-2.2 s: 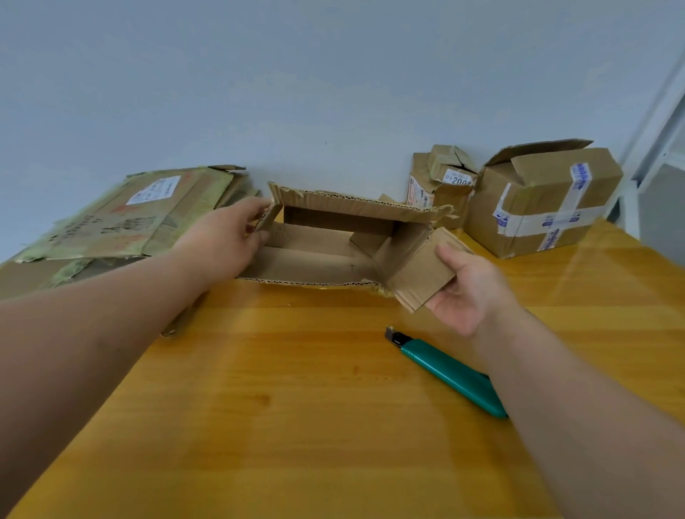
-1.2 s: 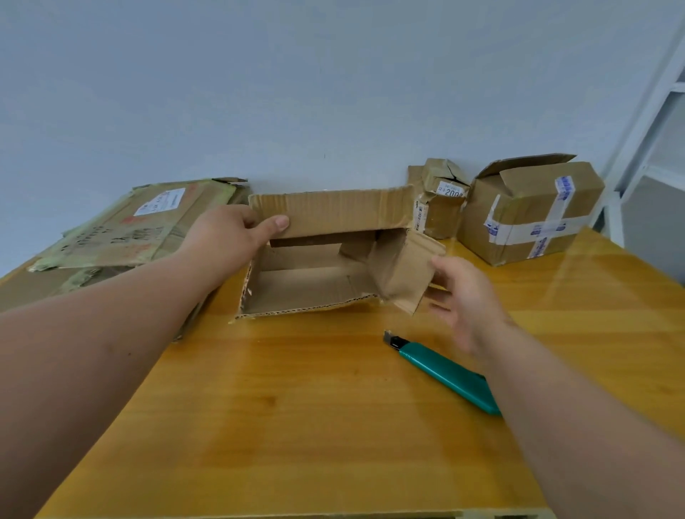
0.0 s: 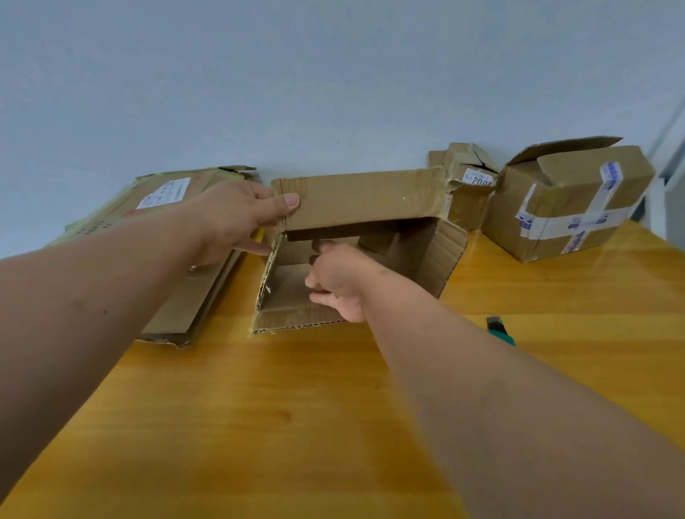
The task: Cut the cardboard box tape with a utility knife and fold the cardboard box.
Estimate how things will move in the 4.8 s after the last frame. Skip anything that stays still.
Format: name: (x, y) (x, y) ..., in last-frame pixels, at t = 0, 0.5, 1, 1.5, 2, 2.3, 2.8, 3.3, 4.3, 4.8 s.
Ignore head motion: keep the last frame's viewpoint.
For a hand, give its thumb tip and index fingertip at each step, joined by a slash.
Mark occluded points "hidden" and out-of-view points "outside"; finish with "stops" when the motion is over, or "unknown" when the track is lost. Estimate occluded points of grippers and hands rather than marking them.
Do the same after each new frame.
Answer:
cardboard box with blue print and yellowish tape: (362, 238) (351, 234) (340, 264) (372, 271) (370, 287) (372, 289) (370, 295) (370, 299) (380, 285) (389, 245)
left hand: (304, 198)/(285, 227) (286, 192)/(281, 213) (319, 245)/(295, 256) (346, 315)/(348, 262) (369, 289)/(348, 282) (377, 297)/(350, 273) (378, 283)/(360, 249) (389, 284)/(362, 250) (372, 214)/(376, 215) (334, 197)/(289, 140)
right hand: (310, 284)/(309, 250) (284, 268)/(284, 248) (404, 233)/(400, 214) (478, 289)/(454, 274) (425, 287)/(445, 283) (411, 302)/(411, 278) (385, 274)/(396, 251) (385, 277)/(403, 251) (448, 252)/(460, 235) (477, 220)/(488, 197)

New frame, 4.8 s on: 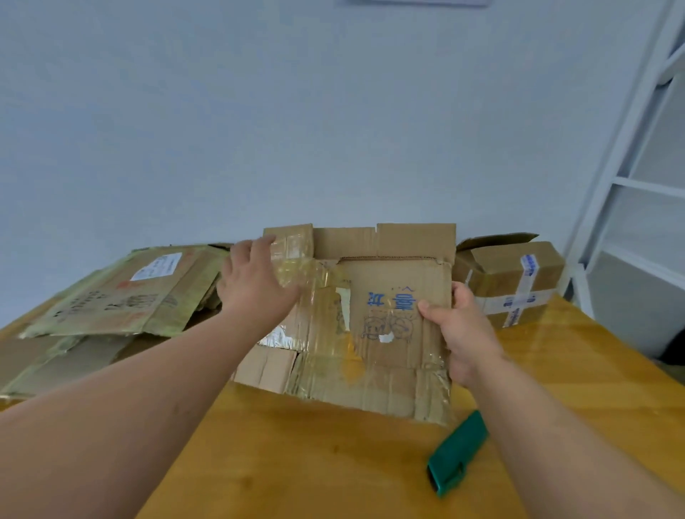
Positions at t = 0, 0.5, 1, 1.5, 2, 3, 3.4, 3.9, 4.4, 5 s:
cardboard box with blue print and yellowish tape: (348, 321) (347, 265) (268, 259) (206, 292) (199, 263) (191, 301) (195, 293) (201, 299) (189, 281) (154, 270)
left hand: (304, 280)/(270, 235) (243, 268)/(236, 289) (159, 288)/(131, 254) (75, 249)/(67, 247) (64, 270)/(75, 242) (123, 302)/(113, 290) (135, 300)/(145, 288) (157, 316)/(145, 292) (181, 276)/(176, 254) (376, 287)/(368, 265)
right hand: (417, 302)/(426, 284) (403, 295)/(416, 285) (302, 309)/(304, 291) (242, 311)/(242, 300) (194, 277)/(198, 275) (193, 324)/(194, 310) (151, 312)/(164, 284) (145, 334)/(173, 311) (207, 305)/(216, 291) (435, 299)/(438, 273)

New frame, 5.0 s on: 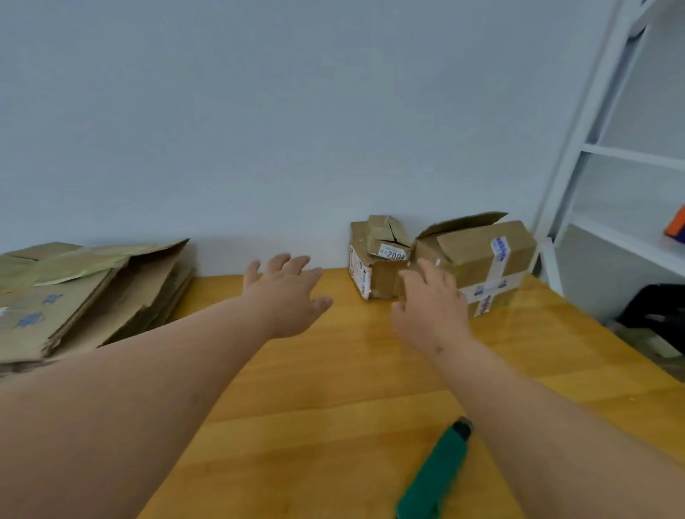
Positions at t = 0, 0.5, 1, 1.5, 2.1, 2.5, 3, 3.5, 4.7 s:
cardboard box with white and blue tape: (479, 262) (455, 274) (445, 298) (375, 312) (304, 353) (303, 355) (305, 345) (302, 340) (275, 370)
teal utility knife: (436, 473) (436, 473) (436, 473) (436, 473) (436, 473) (436, 473) (436, 473) (436, 473) (430, 497)
left hand: (331, 293)/(322, 265) (365, 293)/(355, 269) (376, 291)/(367, 264) (343, 281)/(304, 216) (236, 382)/(224, 377) (249, 376)/(267, 346) (230, 321)/(211, 310) (212, 390)/(202, 338) (309, 428)/(287, 346)
right hand: (400, 301)/(402, 268) (453, 267)/(461, 245) (540, 265)/(525, 249) (512, 260)/(489, 275) (361, 296)/(378, 305) (295, 353)/(373, 297) (382, 321)/(376, 322) (370, 340)/(343, 339) (427, 415)/(454, 445)

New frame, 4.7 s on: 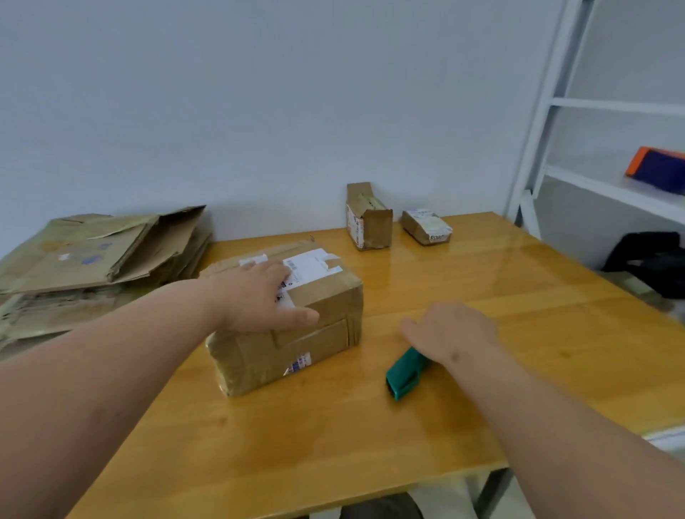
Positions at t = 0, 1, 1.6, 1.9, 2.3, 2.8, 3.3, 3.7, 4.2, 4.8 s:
cardboard box with white and blue tape: (287, 316) (280, 312) (278, 314) (279, 314) (277, 314) (270, 309) (289, 309) stops
teal utility knife: (410, 368) (381, 319) (372, 321) (377, 334) (366, 358) (383, 342) (377, 355) (359, 351) (322, 365) (302, 393)
left hand: (314, 315)/(295, 269) (310, 291)/(307, 269) (310, 298)/(308, 268) (314, 297)/(307, 269) (311, 298)/(306, 270) (286, 307)/(286, 267) (308, 288)/(294, 265) (300, 293)/(298, 267) (301, 293)/(296, 268) (287, 325)/(286, 280)
right hand: (408, 316)/(430, 335) (379, 317)/(381, 331) (369, 324)/(376, 334) (373, 336)/(384, 345) (373, 358)/(380, 362) (383, 340)/(395, 360) (375, 329)/(366, 327) (364, 332)/(357, 324) (325, 335)/(319, 336) (297, 357)/(296, 347)

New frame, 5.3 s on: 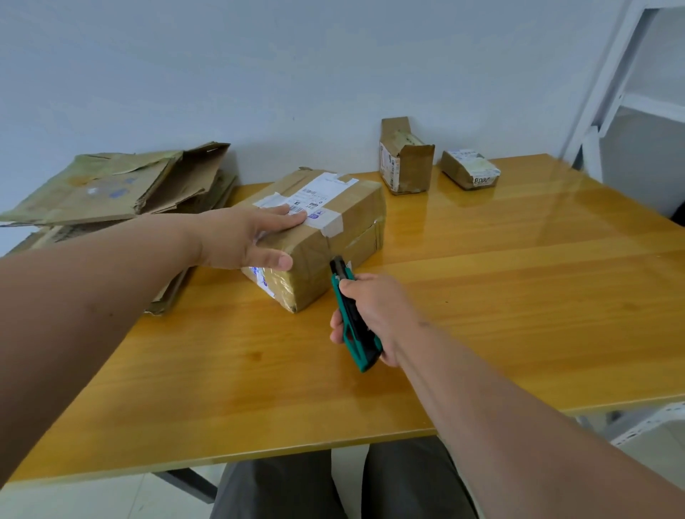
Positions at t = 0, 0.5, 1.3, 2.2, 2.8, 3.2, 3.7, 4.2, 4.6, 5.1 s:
cardboard box with white and blue tape: (312, 235) (314, 236) (324, 235) (325, 234) stops
teal utility knife: (353, 315) (340, 340) (381, 365) (394, 296) (402, 286) (402, 282) (405, 291) (407, 304) (406, 288) (399, 314)
left hand: (299, 262)/(313, 213) (302, 261)/(313, 215) (360, 250)/(338, 213) (330, 252)/(336, 214) (340, 235)/(344, 211) (346, 236)/(350, 214) (346, 238)/(349, 216) (346, 234)/(349, 211) (347, 231)/(349, 210) (350, 229)/(351, 211)
right hand: (342, 285)/(337, 282) (326, 305)/(318, 308) (350, 328)/(339, 333) (390, 291)/(384, 289) (395, 281)/(393, 263) (401, 283)/(398, 256) (405, 293)/(403, 287) (403, 301)/(401, 305) (400, 290)/(398, 279) (405, 319)/(408, 336)

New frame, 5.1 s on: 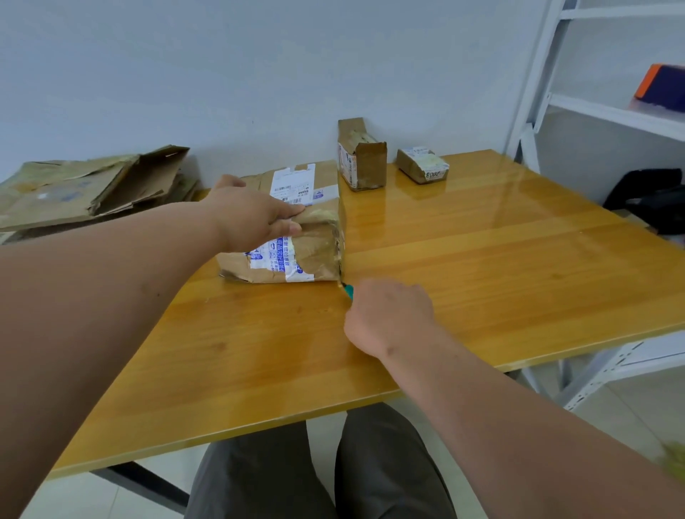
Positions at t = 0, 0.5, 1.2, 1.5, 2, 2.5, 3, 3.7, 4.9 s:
cardboard box with white and blue tape: (283, 222) (278, 224) (279, 224) (281, 226) (278, 225) (277, 223) (286, 226) (299, 218) (275, 207)
teal utility knife: (349, 290) (350, 263) (352, 279) (357, 286) (413, 252) (425, 262) stops
left hand: (305, 220)/(307, 204) (299, 223)/(304, 207) (300, 223)/(305, 210) (293, 224)/(298, 210) (280, 226)/(289, 206) (301, 254)/(308, 206) (281, 266)/(278, 208) (266, 198)/(252, 219) (257, 207)/(203, 181)
right hand: (361, 299)/(363, 313) (357, 270)/(361, 284) (355, 286)/(359, 295) (373, 300)/(370, 306) (413, 263)/(417, 270) (347, 279)/(319, 239) (336, 285)/(322, 275) (311, 210)/(377, 161) (331, 173)/(333, 180)

